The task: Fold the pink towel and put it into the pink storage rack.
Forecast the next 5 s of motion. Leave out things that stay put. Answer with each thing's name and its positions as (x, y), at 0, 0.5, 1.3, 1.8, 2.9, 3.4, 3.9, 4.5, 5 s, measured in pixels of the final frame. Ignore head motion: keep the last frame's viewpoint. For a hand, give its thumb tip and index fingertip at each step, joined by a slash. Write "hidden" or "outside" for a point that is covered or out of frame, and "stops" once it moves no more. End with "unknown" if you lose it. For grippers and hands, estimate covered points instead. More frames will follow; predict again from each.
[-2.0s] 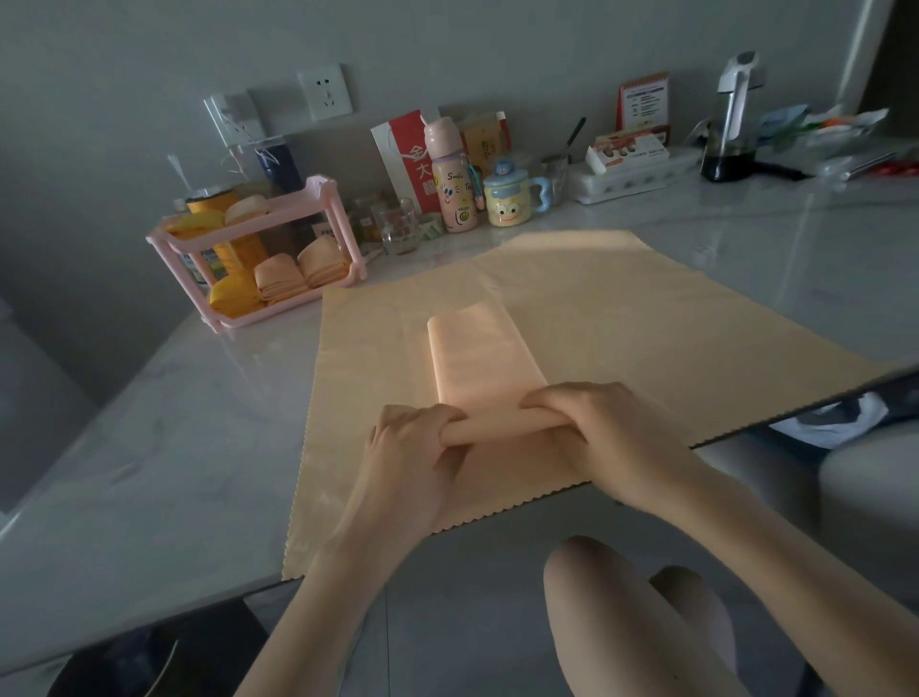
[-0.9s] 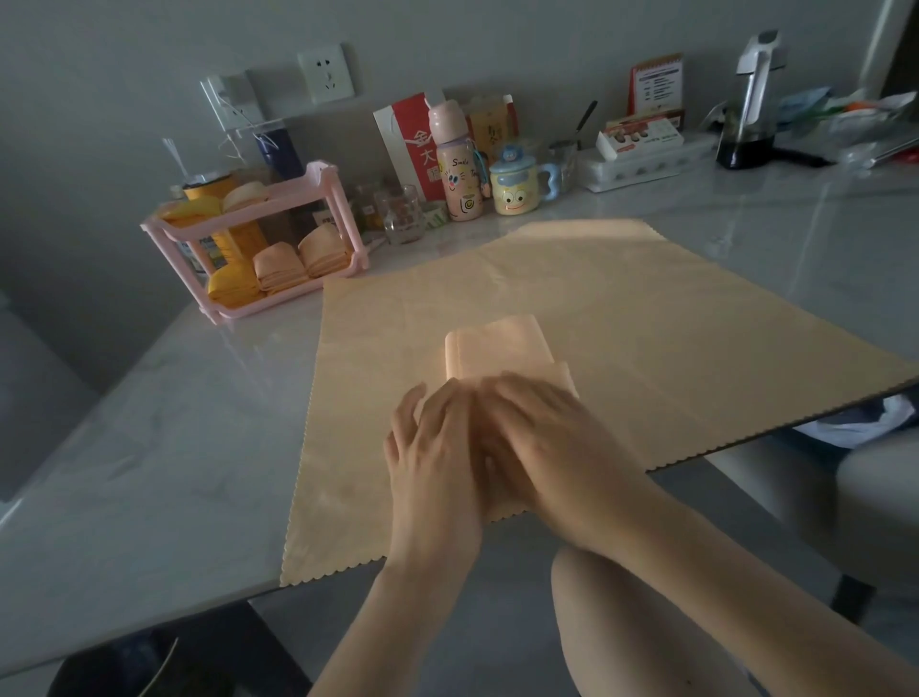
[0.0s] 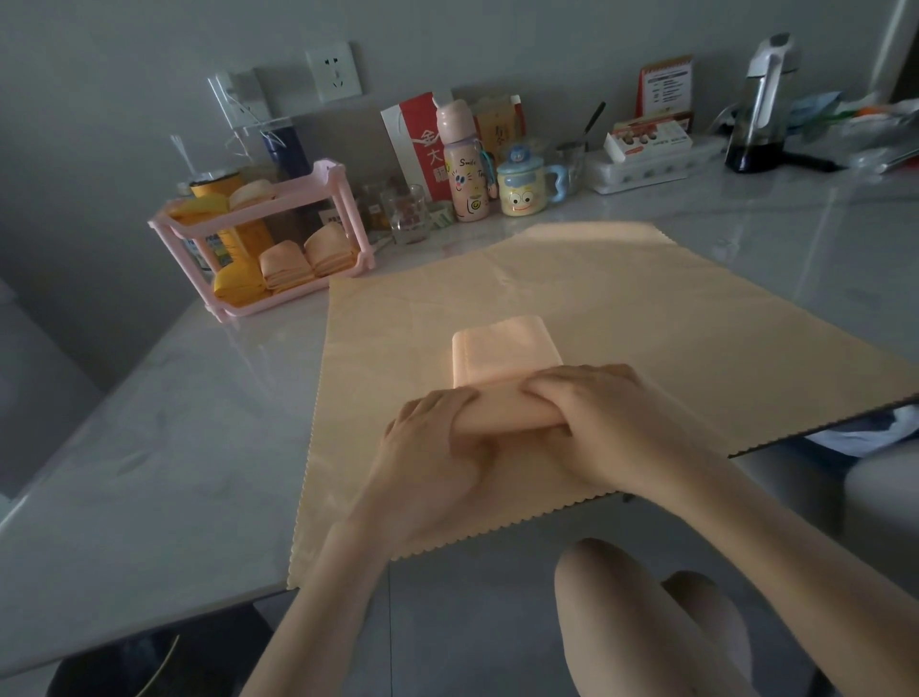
peach-pink towel: (505, 381) (519, 399) (515, 378) (502, 339) (314, 221) (297, 172) (285, 184) (297, 181) (297, 181)
left hand: (479, 426)/(479, 375) (465, 418)/(479, 430) (486, 346)/(464, 371) (462, 301)/(480, 303) (268, 296)/(309, 297) (265, 297)/(307, 296) (272, 303)/(307, 302) (303, 310)/(314, 307) (491, 525)/(480, 416)
right hand: (548, 408)/(516, 391) (562, 406)/(559, 402) (563, 343)/(567, 355) (571, 280)/(499, 329) (323, 221)/(321, 201) (298, 155)/(302, 150) (272, 179)/(287, 198) (438, 368)/(428, 364) (504, 404)/(501, 369)

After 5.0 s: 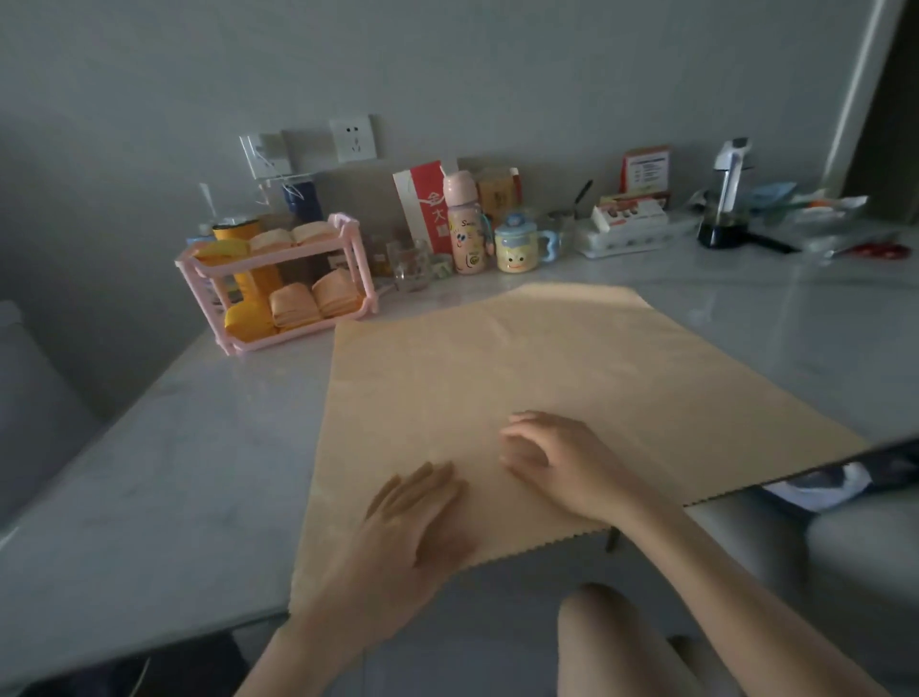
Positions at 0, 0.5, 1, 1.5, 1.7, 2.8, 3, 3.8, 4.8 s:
peach-pink towel with scalloped edges: (546, 395) (579, 421) (579, 422) (550, 397) (549, 393) (552, 401) (548, 399) (540, 390) (533, 421)
left hand: (482, 559)/(473, 460) (469, 583)/(505, 528) (427, 602)/(451, 548) (399, 453)/(392, 471) (393, 468)/(393, 425) (358, 477)/(325, 427) (353, 484)/(347, 460) (315, 495)/(361, 462) (275, 531)/(311, 504)
right hand: (495, 450)/(493, 417) (525, 601)/(505, 470) (662, 483)/(615, 470) (759, 405)/(768, 418) (763, 412)/(759, 386) (742, 462)/(719, 395) (699, 454)/(714, 394) (778, 417)/(718, 396) (819, 454)/(782, 439)

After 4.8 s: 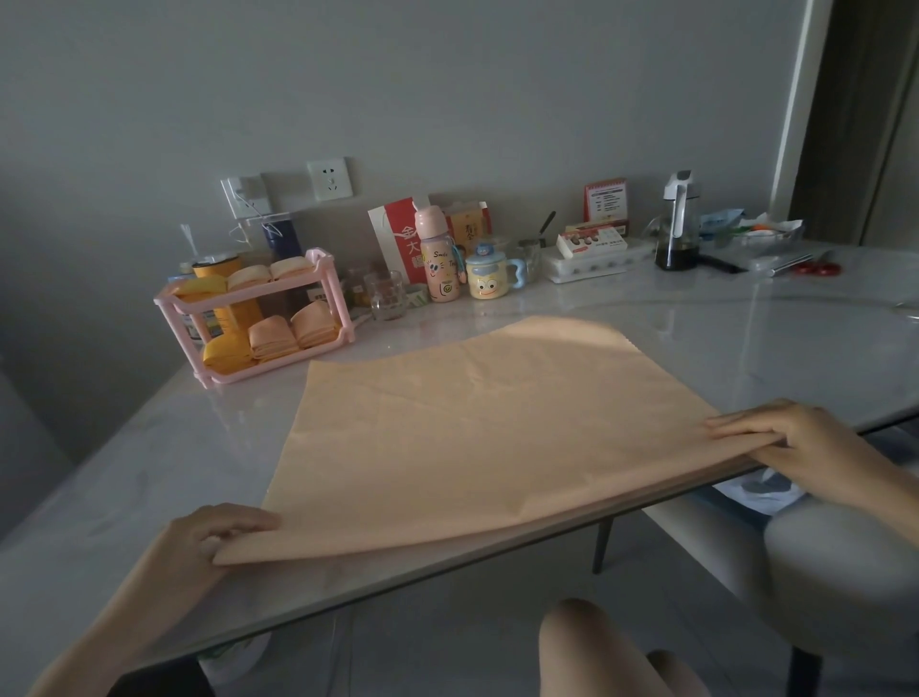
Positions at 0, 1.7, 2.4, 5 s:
peach-pink towel with scalloped edges: (488, 434) hidden (503, 414) (463, 439)

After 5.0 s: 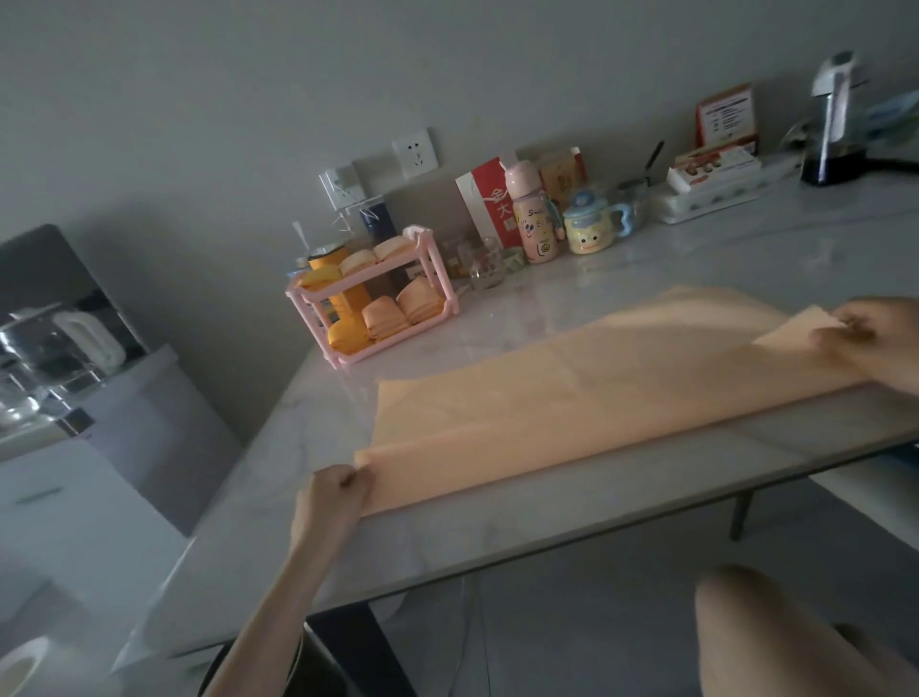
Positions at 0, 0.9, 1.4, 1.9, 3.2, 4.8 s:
peach-pink towel with scalloped edges: (596, 398) (587, 385) (577, 399) (575, 389) (580, 410) hidden
left hand: (371, 466)/(353, 499) (548, 430)/(525, 404) (472, 456)/(448, 429) (447, 483)/(426, 438) (351, 452)/(358, 443) unknown
right hand: (802, 336)/(852, 347) (528, 460)/(519, 409) (655, 414)/(659, 370) (764, 419)/(738, 362) (828, 332)/(813, 326) unknown

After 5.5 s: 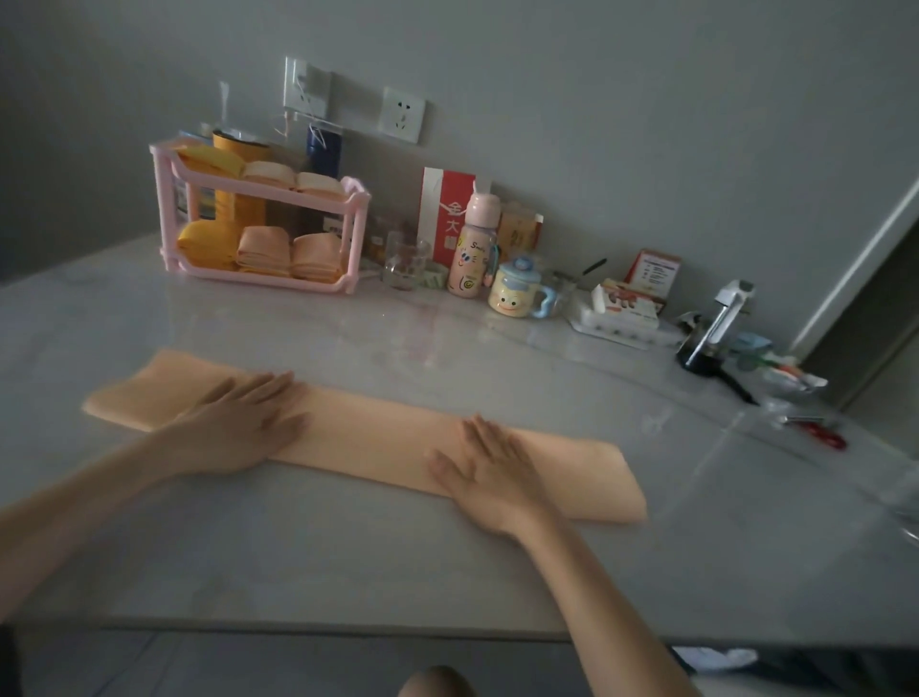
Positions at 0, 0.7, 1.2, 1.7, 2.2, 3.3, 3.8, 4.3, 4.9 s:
peach-pink towel with scalloped edges: (376, 438) (403, 439) (408, 422) (448, 398) (440, 413) (416, 457) (416, 484) (415, 460) (411, 451)
left hand: (302, 422)/(303, 375) (324, 448)/(335, 414) (259, 373)/(294, 368) (443, 257)/(465, 213) (444, 505)/(457, 447) (345, 543)/(393, 493) (311, 615)/(381, 548) (348, 495)/(297, 541) (322, 537)/(367, 523)
right hand: (430, 456)/(465, 417) (490, 471)/(510, 413) (549, 457)/(523, 441) (458, 466)/(447, 461) (448, 504)/(459, 482) (472, 559)/(472, 482) (448, 635)/(421, 587) (464, 523)/(466, 542) (433, 542)/(397, 503)

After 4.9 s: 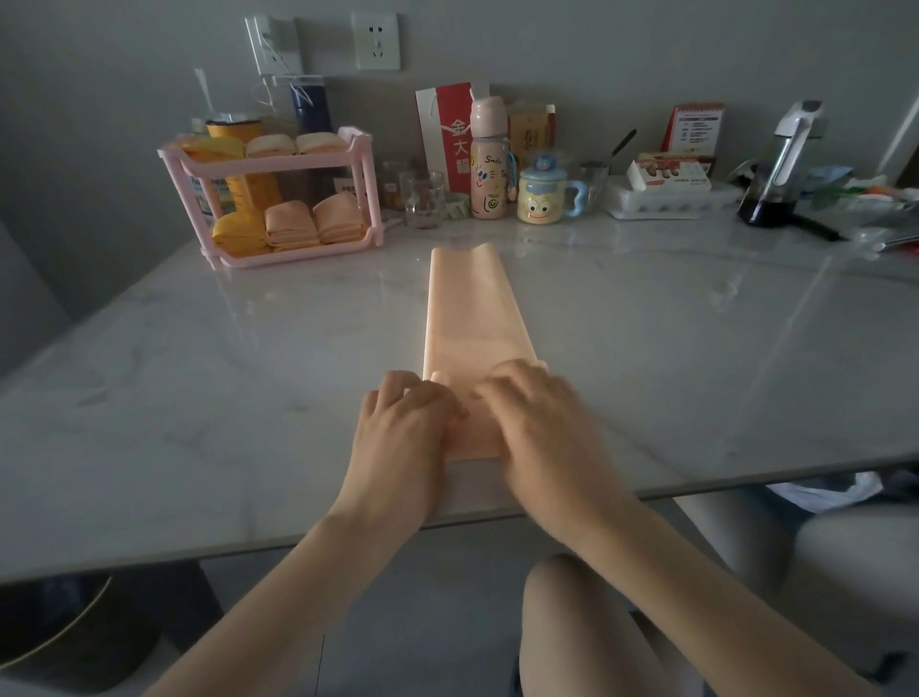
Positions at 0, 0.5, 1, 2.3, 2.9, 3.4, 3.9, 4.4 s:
peach-pink towel with scalloped edges: (478, 359) (480, 361) (481, 358) (487, 416) (477, 382) (475, 372) stops
left hand: (420, 451)/(456, 432) (443, 423)/(446, 386) (480, 456)/(456, 396) (406, 529)/(441, 470) (415, 439)/(415, 464) (418, 436)/(404, 424) (423, 436)/(441, 379) (443, 422)/(444, 385)
right hand: (521, 433)/(479, 407) (484, 478)/(502, 389) (504, 438)/(502, 391) (580, 511)/(528, 468) (539, 410)/(552, 410) (543, 413)/(561, 401) (466, 480)/(474, 383) (454, 463)/(484, 396)

